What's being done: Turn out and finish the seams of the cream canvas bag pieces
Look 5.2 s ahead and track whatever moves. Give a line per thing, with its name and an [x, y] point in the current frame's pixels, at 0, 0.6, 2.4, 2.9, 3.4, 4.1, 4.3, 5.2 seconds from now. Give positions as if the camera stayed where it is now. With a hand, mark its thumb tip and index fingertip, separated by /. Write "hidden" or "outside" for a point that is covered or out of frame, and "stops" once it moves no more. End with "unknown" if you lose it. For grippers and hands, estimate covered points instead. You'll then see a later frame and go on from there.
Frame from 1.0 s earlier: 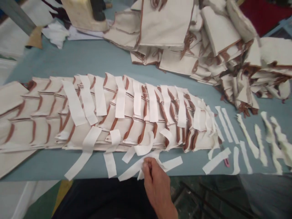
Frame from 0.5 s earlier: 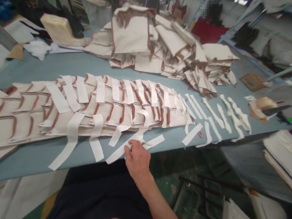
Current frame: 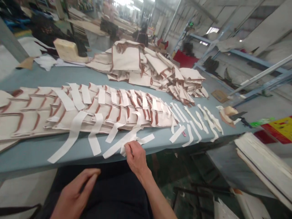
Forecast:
cream canvas bag piece with brown lining: [5, 99] hidden outside hidden hidden hidden hidden hidden
left hand: [103, 172]/[107, 168] [126, 153]/[130, 150] outside unknown
right hand: [128, 145]/[124, 150] [157, 146]/[150, 149] [7, 160]/[5, 157] outside unknown

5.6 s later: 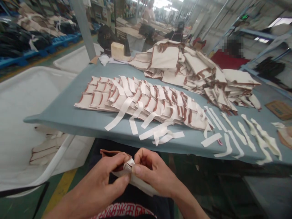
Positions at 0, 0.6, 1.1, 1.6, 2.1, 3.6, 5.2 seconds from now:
cream canvas bag piece with brown lining: [129, 172] [125, 160] [122, 158] [124, 161] [122, 161] [126, 157] hidden
left hand: [126, 174]/[130, 180] [131, 159]/[127, 171] [121, 163]/[122, 172] [119, 166]/[118, 178] [119, 162]/[113, 180] [127, 160]/[124, 176] unknown
right hand: [127, 170]/[137, 169] [127, 158]/[134, 165] [127, 164]/[128, 169] [124, 170]/[127, 177] [117, 170]/[123, 177] [128, 165]/[134, 171] [166, 153]/[164, 159]

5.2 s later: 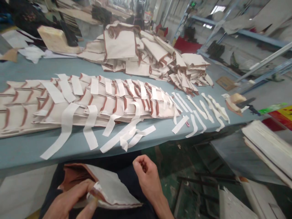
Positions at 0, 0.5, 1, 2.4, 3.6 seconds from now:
cream canvas bag piece with brown lining: hidden hidden [100, 178] [115, 172] [108, 174]
crumpled white fabric strip: [127, 137] [127, 137] [129, 138] [141, 130] [138, 134]
right hand: [133, 162]/[133, 168] [126, 151]/[126, 147] [128, 146]/[126, 146] [144, 129]/[146, 133] [141, 134]/[143, 138]

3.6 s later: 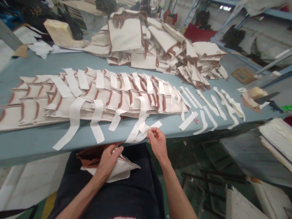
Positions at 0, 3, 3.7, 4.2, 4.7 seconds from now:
cream canvas bag piece with brown lining: [115, 167] [121, 162] [119, 161] [114, 169] hidden
long white fabric strip: [133, 134] [130, 138] [124, 135] [114, 136] hidden
crumpled white fabric strip: [144, 129] [142, 131] [134, 135] [135, 131] [136, 133]
left hand: [122, 146]/[123, 144] [131, 139]/[128, 144] [124, 135]/[120, 138] [114, 138]/[111, 137] unknown
right hand: [147, 129]/[148, 133] [147, 139]/[144, 142] [136, 136]/[134, 135] [136, 134]/[135, 134] [144, 124]/[140, 128]

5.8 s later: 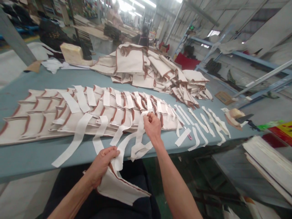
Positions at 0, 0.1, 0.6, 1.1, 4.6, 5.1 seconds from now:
long white fabric strip: [122, 148] [122, 148] [121, 149] [121, 147] [112, 173] [115, 187]
right hand: [145, 116]/[142, 118] [146, 115]/[143, 116] [147, 116]/[149, 111] [144, 136]/[144, 134] [103, 140]/[105, 156] [103, 152]/[118, 165]

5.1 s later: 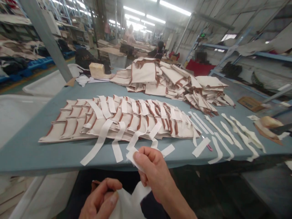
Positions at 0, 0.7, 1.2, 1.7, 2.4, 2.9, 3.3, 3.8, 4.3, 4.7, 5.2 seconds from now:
cream canvas bag piece with brown lining: hidden [119, 217] outside [113, 211] [111, 217] [123, 217] [118, 212] [109, 208] [109, 212] [110, 211] [112, 210]
long white fabric strip: [139, 186] [138, 193] [138, 191] [126, 212] [126, 214] [145, 189] [146, 180] [121, 199] [121, 192] stops
right hand: [128, 152]/[139, 166] [145, 191]/[139, 200] [136, 183]/[138, 191] [124, 204]/[127, 213] [123, 209]/[127, 216] [142, 183]/[145, 189] [143, 175]/[147, 180] [115, 196]/[119, 206] [116, 191]/[121, 199] [117, 191]/[123, 199] [117, 193]/[123, 200]

